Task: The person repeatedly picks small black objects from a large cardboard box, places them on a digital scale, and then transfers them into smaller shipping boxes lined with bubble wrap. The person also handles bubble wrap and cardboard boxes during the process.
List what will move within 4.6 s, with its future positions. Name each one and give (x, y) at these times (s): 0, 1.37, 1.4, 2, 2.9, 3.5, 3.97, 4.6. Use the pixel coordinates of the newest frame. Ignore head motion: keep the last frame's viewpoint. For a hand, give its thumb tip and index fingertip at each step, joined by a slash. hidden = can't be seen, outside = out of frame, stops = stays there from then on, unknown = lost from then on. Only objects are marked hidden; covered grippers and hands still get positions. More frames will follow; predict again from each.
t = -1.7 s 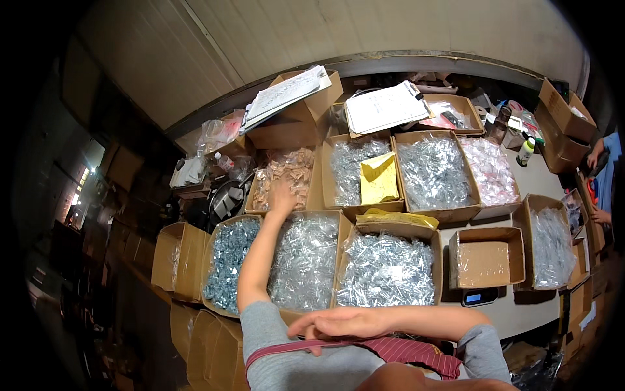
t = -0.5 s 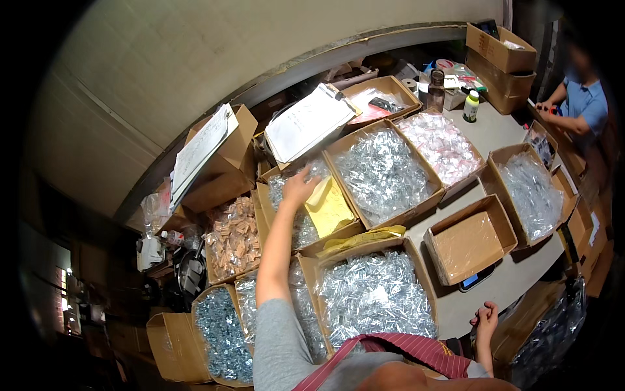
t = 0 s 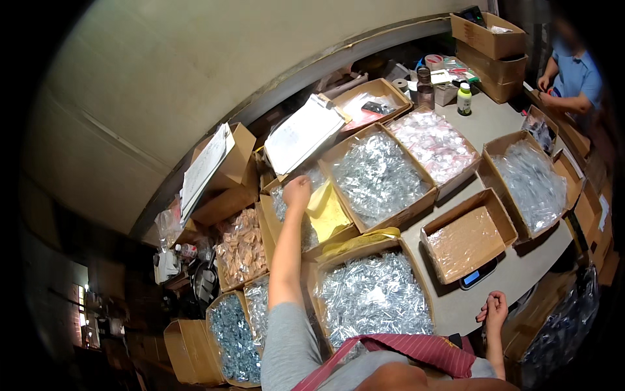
clear bags of silver screws: hidden hidden hidden hidden hidden (346, 269) (262, 333) (245, 361)
small bag of wooden dowels: (299, 189) (456, 242) stops
small bag of silver fasteners: (305, 182) (458, 259) stops
small bag of white plastic caps: hidden hidden hidden (461, 150) (471, 235) (462, 246) hidden hidden
left hand: (306, 181)/(304, 178) (477, 203)/(461, 186) (474, 189)/(459, 174) (479, 150)/(479, 150) (485, 244)/(475, 233) (343, 264)/(344, 263) (263, 323)/(261, 317) (233, 354)/(232, 348)
right hand: (490, 297)/(490, 294) (523, 270)/(522, 267) (530, 266)/(528, 263) (543, 249)/(543, 247) (545, 243)/(543, 242) (544, 241)/(546, 236) (538, 247)/(540, 240) (537, 244)/(541, 238)

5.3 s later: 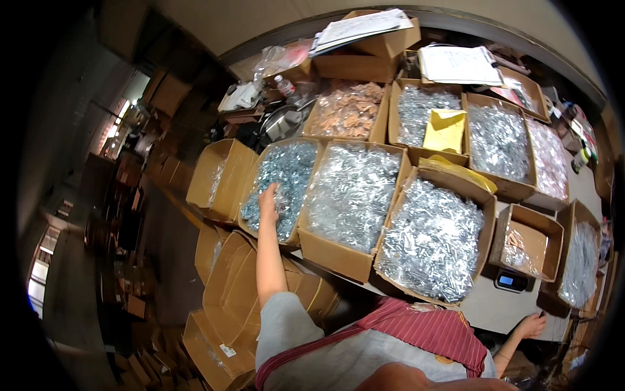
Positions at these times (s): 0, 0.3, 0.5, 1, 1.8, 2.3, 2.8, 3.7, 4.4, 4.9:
bag of bluish metal parts: (280, 198) (417, 182) (502, 216) (537, 254) stops
clear bags of silver screws: (278, 205) (392, 211) (480, 228) (520, 249) stops
clear bag of gray metal brackets: hidden hidden hidden hidden hidden hidden (231, 253) (188, 232) (525, 241) (528, 250)
small clear hardware packet: hidden hidden hidden hidden (229, 177) (187, 212) (239, 254) (188, 240) (508, 254) hidden
left hand: (273, 187)/(279, 189) (396, 173)/(402, 183) (494, 199)/(498, 208) (419, 185)/(427, 181) (232, 180)/(231, 178) (186, 216)/(182, 209) (241, 250)/(241, 254) (185, 239)/(188, 243) (523, 229)/(519, 244) (428, 242)/(436, 238)
right hand: (540, 313)/(546, 311) (536, 312)/(543, 308) (535, 314)/(541, 309) (529, 319)/(537, 312) (455, 276)/(461, 272) (433, 263)/(440, 257) (440, 265)/(447, 260) (475, 305)/(475, 299) (446, 301)/(443, 307) (437, 343)/(436, 341)

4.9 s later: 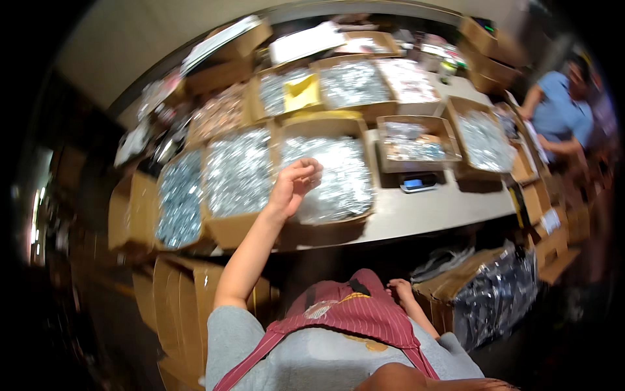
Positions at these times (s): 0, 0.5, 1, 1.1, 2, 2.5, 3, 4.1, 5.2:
large worn cardboard box: (190, 308) (190, 308) (190, 308) (190, 308) (190, 308) (190, 308) (195, 325) outside (270, 365)
clear bag of black parts: hidden hidden (229, 273) (229, 273) (231, 276) (248, 293) (162, 383) outside (327, 350)
left hand: (310, 168)/(316, 163) (171, 276)/(172, 272) (236, 293)/(237, 292) (241, 287)/(241, 287) (241, 276)/(241, 275) (243, 285)/(243, 282) (159, 385)/(155, 371) outside (328, 348)/(323, 344)
right hand: (392, 281)/(390, 280) (331, 263)/(331, 263) (298, 304)/(299, 295) (313, 300)/(315, 285) (331, 301)/(339, 287) (260, 287)/(254, 277) (225, 302)/(217, 297) outside (354, 375)/(339, 373)

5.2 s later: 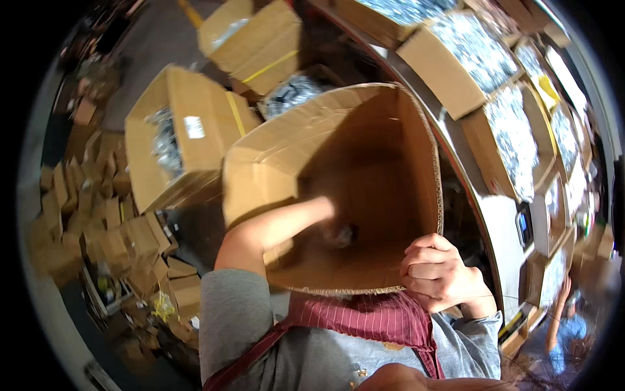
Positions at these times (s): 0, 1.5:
large worn cardboard box: (334, 191) (165, 291)
clear bag of black parts: (338, 231) (220, 324)
left hand: (334, 228)/(332, 219) (218, 323)/(219, 317)
right hand: (416, 298)/(408, 283) (150, 320)/(145, 318)

